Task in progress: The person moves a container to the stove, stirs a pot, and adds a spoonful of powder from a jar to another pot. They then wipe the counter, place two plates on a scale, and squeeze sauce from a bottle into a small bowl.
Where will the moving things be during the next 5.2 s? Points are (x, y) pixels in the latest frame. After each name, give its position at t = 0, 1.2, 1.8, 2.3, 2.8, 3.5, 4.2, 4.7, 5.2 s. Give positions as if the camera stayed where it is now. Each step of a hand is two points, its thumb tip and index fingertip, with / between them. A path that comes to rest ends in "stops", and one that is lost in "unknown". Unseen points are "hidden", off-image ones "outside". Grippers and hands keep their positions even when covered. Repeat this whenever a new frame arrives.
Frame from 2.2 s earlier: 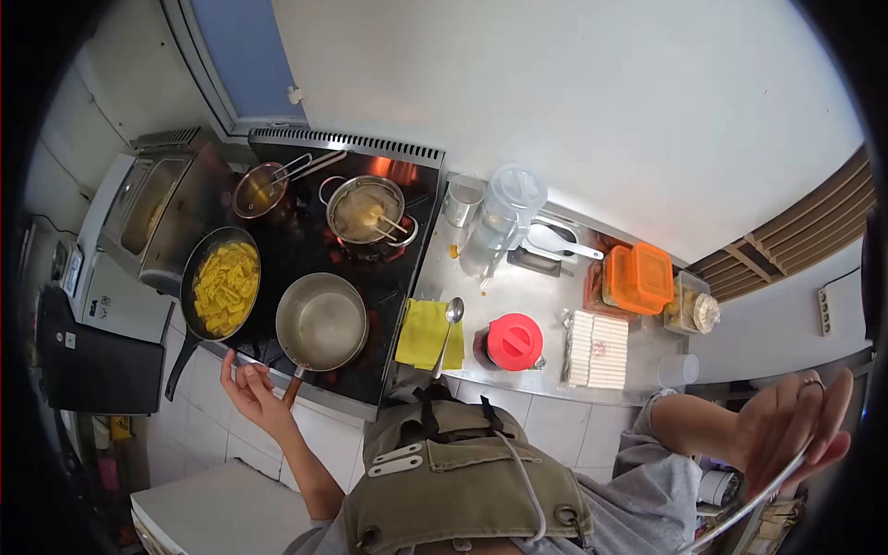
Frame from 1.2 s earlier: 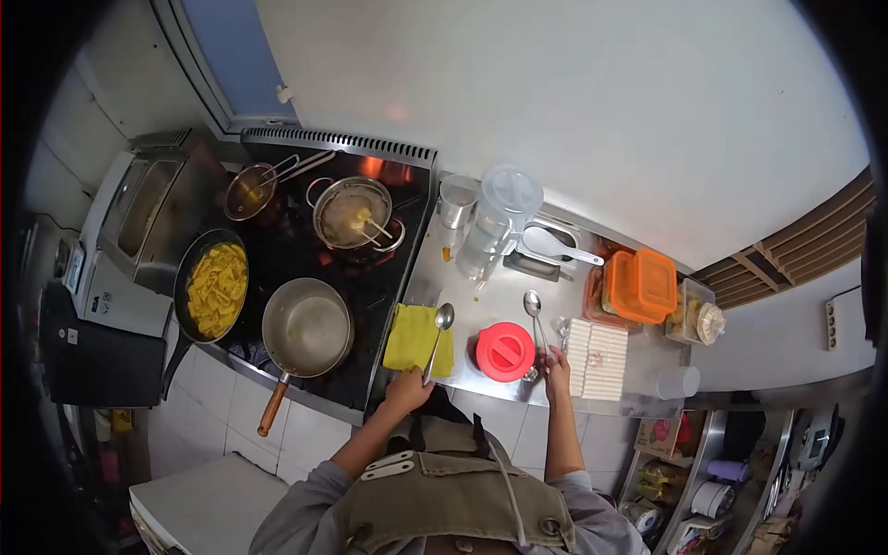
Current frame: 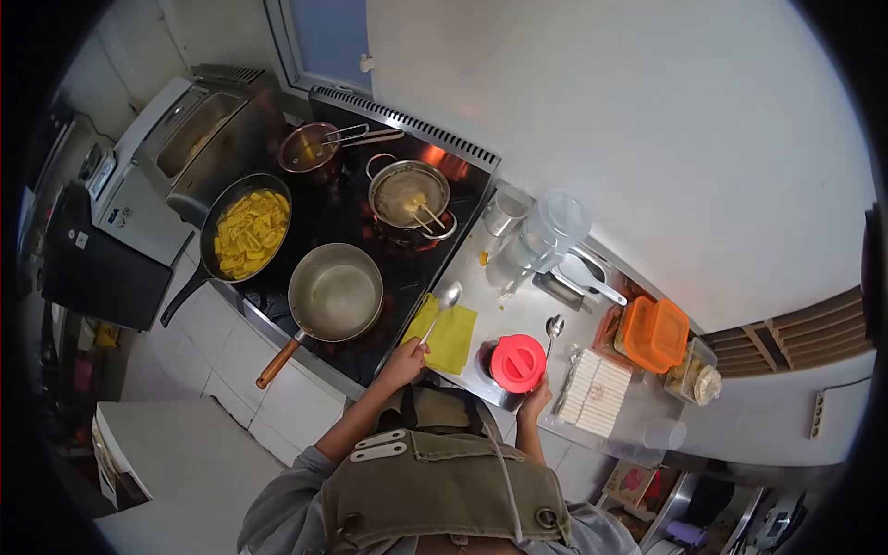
long metal spoon: (437, 318) (438, 337) stops
clear seasoning container with black lid: hidden hidden hidden hidden hidden hidden (108, 341) (185, 391) (230, 380)
left hand: (423, 345)/(427, 353) (144, 402)/(156, 393) (106, 456)/(102, 457) unknown
right hand: (548, 374)/(531, 379) (166, 417)/(160, 415) (98, 390)/(94, 387) unknown

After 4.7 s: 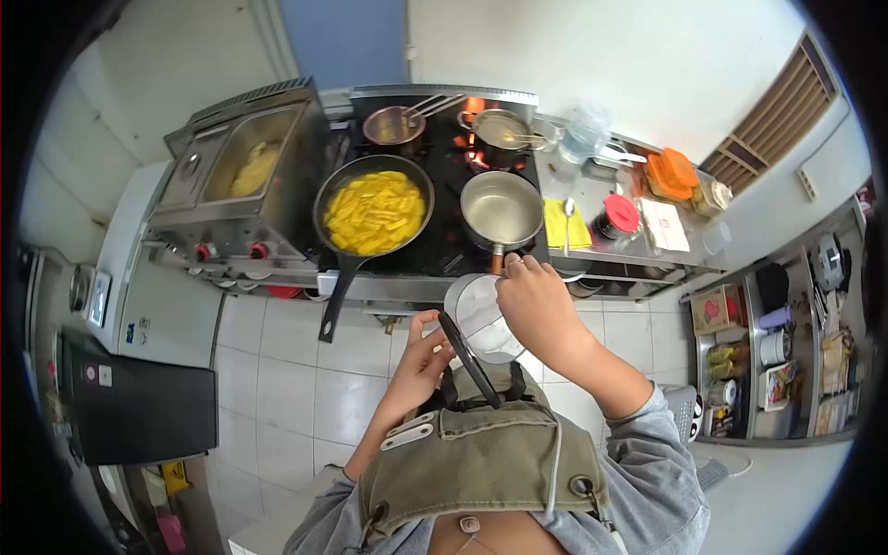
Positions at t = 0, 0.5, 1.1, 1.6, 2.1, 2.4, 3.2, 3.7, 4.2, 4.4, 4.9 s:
clear seasoning container with black lid: (481, 321) (519, 274) (509, 251) (494, 229) (443, 209) (449, 201) (482, 208) (475, 194) (462, 172) (462, 169) (443, 155)
small clear plastic scoop: hidden (533, 251) (513, 227) (503, 209) (515, 118) (522, 134) (487, 204) (495, 182) (481, 155) (476, 144) (512, 99)
left hand: (449, 348)/(461, 337) (482, 300)/(493, 286) (476, 270)/(490, 259) (461, 241)/(468, 246) (415, 225)/(422, 230) (419, 217)/(426, 217) (448, 213)/(454, 224) (440, 202)/(448, 207) (432, 177)/(440, 185) (431, 174)/(439, 182) (416, 168)/(423, 170)
right hand: (513, 298)/(513, 294) (562, 257)/(561, 248) (530, 232)/(533, 229) (535, 205)/(533, 204) (538, 120)/(538, 122) (546, 132)/(546, 134) (513, 234)/(506, 213) (524, 181)/(520, 180) (487, 164)/(484, 159) (499, 150)/(497, 149) (531, 94)/(530, 98)

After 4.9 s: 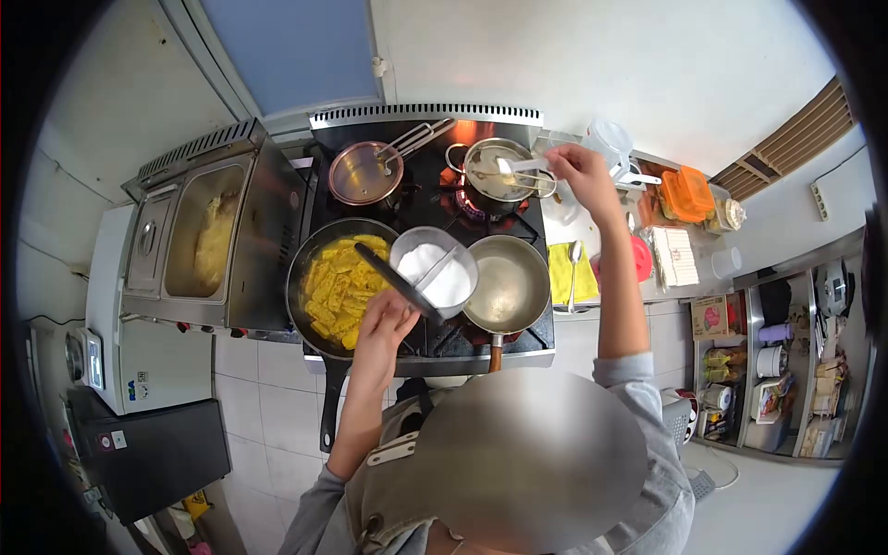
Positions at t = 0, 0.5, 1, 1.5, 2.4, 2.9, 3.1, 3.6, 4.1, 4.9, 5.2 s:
clear seasoning container with black lid: (430, 272) (445, 316) (522, 385) (542, 393) (440, 361) (513, 396) (478, 428) outside hidden hidden hidden
small clear plastic scoop: (522, 165) (523, 242) (528, 371) (554, 376) (543, 257) (537, 408) hidden hidden hidden hidden hidden
left hand: (396, 302)/(405, 297) (394, 341)/(405, 326) (470, 389)/(483, 374) (496, 395)/(506, 394) (394, 390)/(408, 375) (464, 416)/(476, 401) (434, 444)/(445, 438) outside unknown
right hand: (550, 160)/(546, 162) (574, 233)/(571, 227) (557, 391)/(550, 373) (574, 383)/(577, 378) (574, 249)/(571, 247) (566, 411)/(564, 408) (535, 412)/(526, 392) (301, 526)/(283, 518) outside outside outside

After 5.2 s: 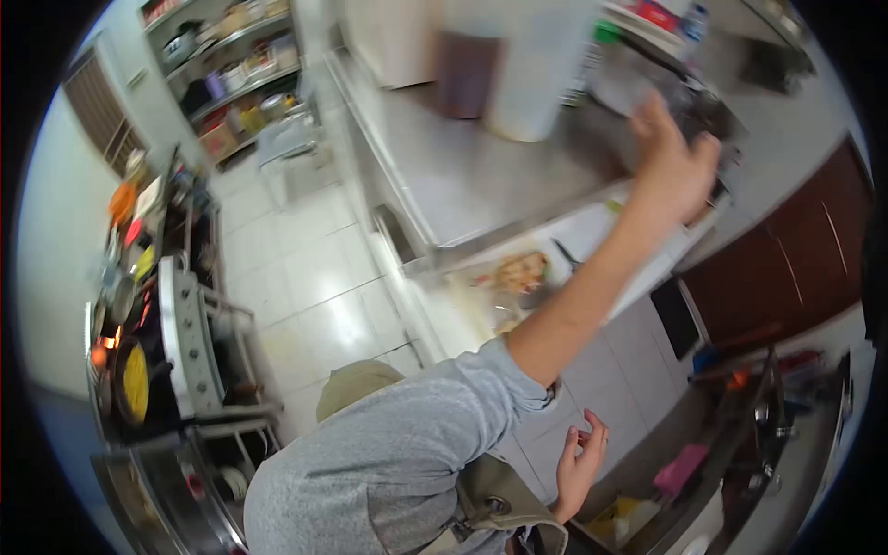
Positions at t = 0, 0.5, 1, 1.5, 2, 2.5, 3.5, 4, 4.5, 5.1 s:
long metal spoon: (138, 265) (138, 265) (138, 265) (138, 265) (135, 263) (84, 274) (90, 303) (91, 298) (91, 316) (93, 315)
left hand: (703, 149)/(648, 92) (247, 285)/(264, 270) (146, 265)/(153, 256) (112, 231)/(116, 231) (107, 232)/(110, 232) (109, 238)/(109, 241) (97, 296)/(97, 289) (94, 290)/(94, 284) (94, 289)/(94, 283) (90, 282)/(90, 276)
right hand: (576, 432)/(588, 416) (339, 336)/(344, 324) (174, 239)/(177, 242) (153, 247)/(160, 251) (146, 258)/(151, 261) (87, 254)/(86, 258) (87, 293)/(88, 295) (87, 293)/(88, 294) (85, 309)/(86, 311) (87, 309)/(88, 312)

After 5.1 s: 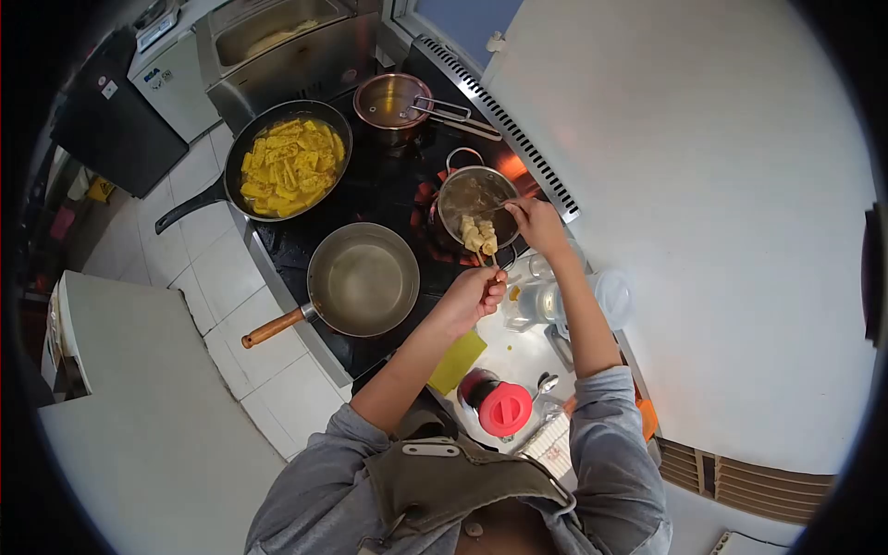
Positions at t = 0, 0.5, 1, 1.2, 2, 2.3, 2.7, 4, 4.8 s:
long metal spoon: (494, 208) (518, 206) (503, 239) (511, 235) (500, 205) (519, 220) (515, 213) (518, 213) (526, 235)
pair of fish cake skewers: (480, 239) (473, 224) (479, 220) (472, 221) (473, 229) (470, 227) (470, 230) (472, 228) (484, 225)
left hand: (497, 268)/(500, 280) (488, 263)/(490, 276) (491, 258)/(493, 272) (487, 258)/(489, 271) (483, 253)/(487, 257) (485, 259)/(490, 266) (477, 256)/(486, 264) (489, 262)/(504, 275) (348, 355)/(371, 360)
right hand: (510, 206)/(510, 205) (535, 209)/(537, 207) (516, 239)/(514, 238) (524, 232)/(524, 232) (521, 210)/(519, 208) (552, 228)/(548, 225) (547, 219)/(538, 226) (549, 221)/(540, 221) (546, 230)/(541, 222)

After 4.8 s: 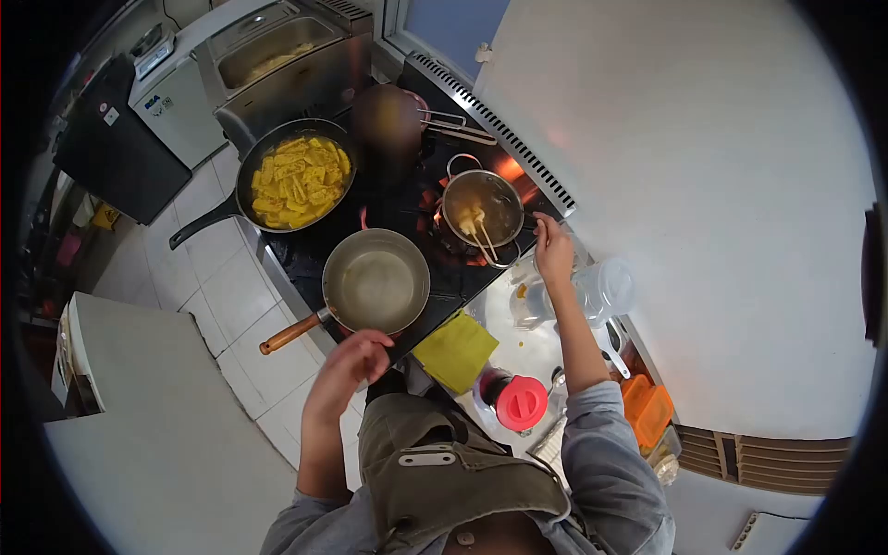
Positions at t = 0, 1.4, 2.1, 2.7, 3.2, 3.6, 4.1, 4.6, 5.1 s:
long metal spoon: (526, 228) (505, 203) (536, 224) (624, 280) (629, 514) outside outside outside outside
left hand: (368, 342)/(389, 347) (271, 342)/(290, 344) (267, 320)/(284, 321) (279, 309)/(295, 309) (300, 301)/(318, 303) (299, 302)/(315, 303) unknown
right hand: (544, 221)/(540, 215) (547, 209)/(536, 208) (590, 241)/(576, 240) (715, 306)/(694, 304) (787, 451)/(763, 463) (783, 489)/(760, 503) (787, 492)/(766, 508) (789, 504)/(767, 511) (787, 515)/(766, 523)

